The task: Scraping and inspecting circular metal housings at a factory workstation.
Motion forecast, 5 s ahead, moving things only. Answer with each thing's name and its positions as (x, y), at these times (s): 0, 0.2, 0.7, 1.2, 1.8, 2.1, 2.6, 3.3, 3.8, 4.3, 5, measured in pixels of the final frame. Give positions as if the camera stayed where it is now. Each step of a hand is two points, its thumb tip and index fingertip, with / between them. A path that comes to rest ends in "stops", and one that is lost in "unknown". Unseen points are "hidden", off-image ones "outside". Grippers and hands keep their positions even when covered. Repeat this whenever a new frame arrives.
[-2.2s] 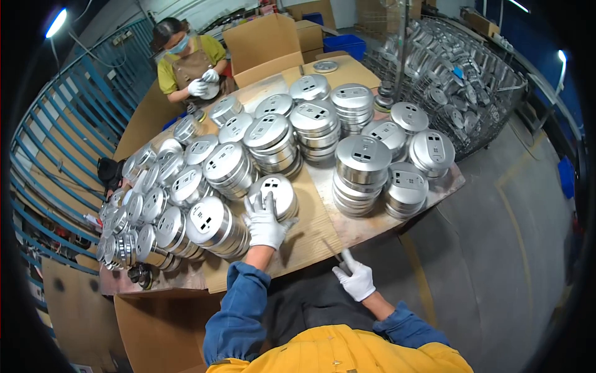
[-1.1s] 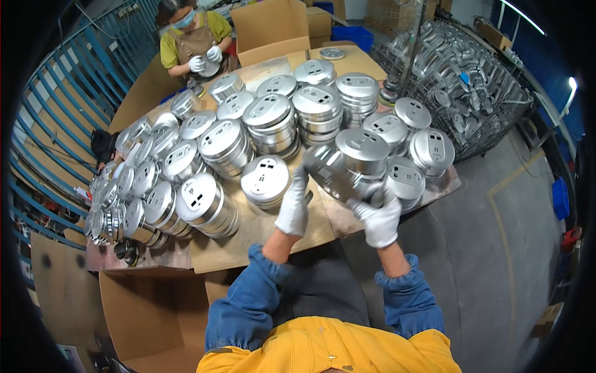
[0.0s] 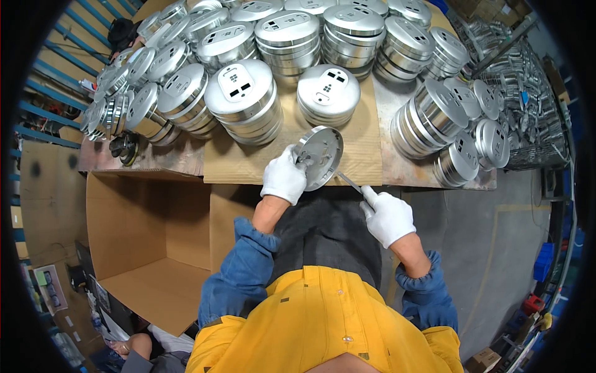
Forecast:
round silver metal housing: (318, 159) (324, 156) (332, 156) (332, 156) (333, 156) (332, 156) (324, 155) (326, 157) (329, 159) (329, 159) (324, 157)
metal scraper file: (356, 186) (352, 185) (345, 181) (346, 179) (349, 186) (344, 182) (344, 183) (346, 187) (342, 182) (341, 182) (343, 192)
left hand: (305, 162)/(295, 149) (313, 160)/(302, 145) (320, 160)/(313, 146) (320, 159)/(312, 149) (320, 161)/(313, 149) (321, 163)/(313, 151) (315, 159)/(305, 150) (316, 163)/(305, 153) (319, 165)/(309, 156) (320, 167)/(311, 158) (314, 162)/(302, 155)
right hand: (366, 204)/(368, 193) (362, 198)/(365, 195) (358, 189)/(359, 189) (362, 191)/(361, 183) (364, 199)/(359, 188) (359, 195)/(356, 185) (362, 200)/(356, 188) (357, 199)/(354, 188) (357, 191)/(356, 187) (358, 192)/(357, 189) (360, 210)/(347, 190)

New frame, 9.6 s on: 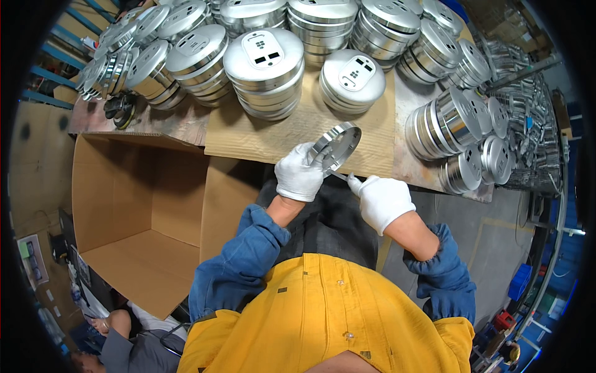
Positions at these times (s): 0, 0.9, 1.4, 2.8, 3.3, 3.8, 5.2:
metal scraper file: (346, 179) (342, 185) (367, 168) (348, 177) (342, 182) (347, 183) (372, 164)
left hand: (324, 151)/(315, 145) (321, 145)/(310, 142) (319, 153)/(314, 149) (321, 149)/(317, 140) (315, 144)/(310, 136) (316, 147)/(309, 136) (324, 152)/(317, 146)
right hand: (367, 195)/(354, 177) (355, 206)/(347, 185) (351, 183)/(364, 169) (362, 191)/(358, 177) (354, 205)/(351, 183) (364, 200)/(354, 184) (352, 176)/(364, 168)

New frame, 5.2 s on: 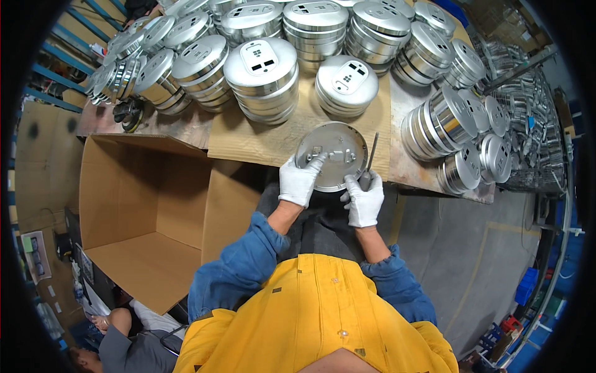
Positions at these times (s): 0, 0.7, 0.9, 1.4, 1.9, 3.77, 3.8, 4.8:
round silver metal housing: (332, 157) (322, 145) (328, 147) (330, 147) (318, 144) (320, 146) (321, 146) (311, 147)
metal scraper file: (369, 165) (353, 176) (344, 180) (338, 177) (334, 184) (343, 179) (343, 179) (344, 186)
left hand: (321, 154)/(314, 149) (312, 141)/(303, 136) (315, 147)/(308, 140) (317, 149)/(311, 144) (310, 139)/(300, 139) (309, 142)/(300, 142) (309, 144)/(300, 143) (299, 140)/(295, 142)
right hand: (349, 177)/(361, 170) (363, 192)/(361, 175) (355, 196)/(350, 182) (355, 194)/(348, 178) (345, 208)/(339, 183) (348, 198)/(345, 180) (350, 198)/(346, 180) (340, 194)/(352, 171)

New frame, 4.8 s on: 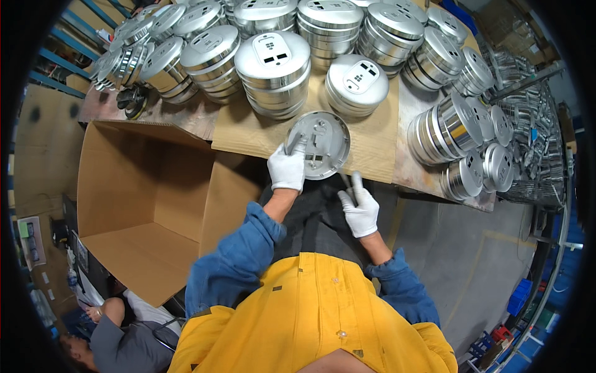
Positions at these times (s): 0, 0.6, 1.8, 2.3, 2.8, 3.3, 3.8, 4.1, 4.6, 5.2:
round silver metal housing: (318, 145) (334, 166) (335, 141) (333, 140) (330, 143) (334, 143) (326, 141) (310, 143) (374, 77) (361, 76)
metal scraper file: (348, 186) (376, 149) (343, 173) (337, 176) (348, 183) (340, 175) (334, 178) (349, 173) (381, 185) (451, 187)
left hand: (306, 137)/(302, 138) (325, 156)/(317, 151) (324, 138)/(318, 133) (323, 135)/(313, 131) (322, 139)/(311, 133) (321, 143)/(315, 137) (318, 137)/(309, 133) (298, 134)/(291, 132) (363, 87)/(387, 75) (380, 111)/(381, 78)
right hand: (343, 193)/(357, 170) (361, 163)/(373, 142) (350, 186)/(353, 180) (349, 200)/(347, 180) (355, 198)/(353, 182) (349, 188)/(347, 179) (345, 199)/(340, 178) (348, 194)/(355, 176) (375, 199)/(384, 187) (441, 179)/(443, 186)

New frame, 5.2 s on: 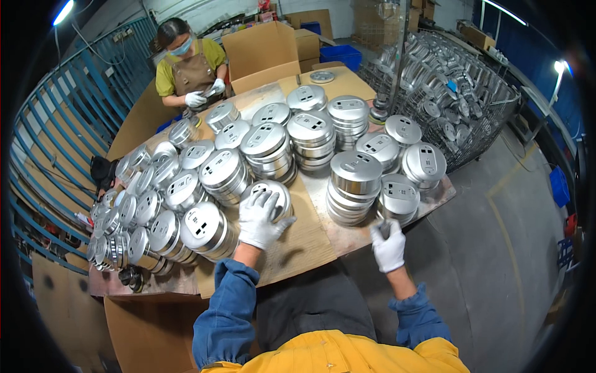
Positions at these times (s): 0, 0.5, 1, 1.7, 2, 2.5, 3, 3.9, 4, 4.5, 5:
round silver metal housing: (356, 169) (356, 167) (357, 175) (270, 266) (271, 265) (273, 269) stops
metal scraper file: (385, 224) (386, 162) (360, 204) (315, 266) (314, 272) (300, 284) (294, 281) (306, 285) (307, 286) (297, 286) (296, 287)
left hand: (290, 217)/(276, 194) (341, 162)/(329, 164) (343, 182)/(323, 172) (260, 265)/(260, 264) (260, 265)/(256, 264) (268, 273)/(262, 270) (274, 280)/(266, 272) (264, 273)/(258, 274) (267, 275)/(260, 275) (272, 278)/(264, 276) (267, 276)/(260, 276)
right hand: (371, 226)/(378, 228) (377, 171)/(386, 171) (376, 185)/(386, 181) (322, 281)/(320, 269) (325, 283)/(321, 271) (307, 292)/(308, 284) (306, 284)/(310, 282) (317, 297)/(309, 284) (318, 295)/(312, 284) (308, 291)/(305, 282) (314, 296)/(304, 284)

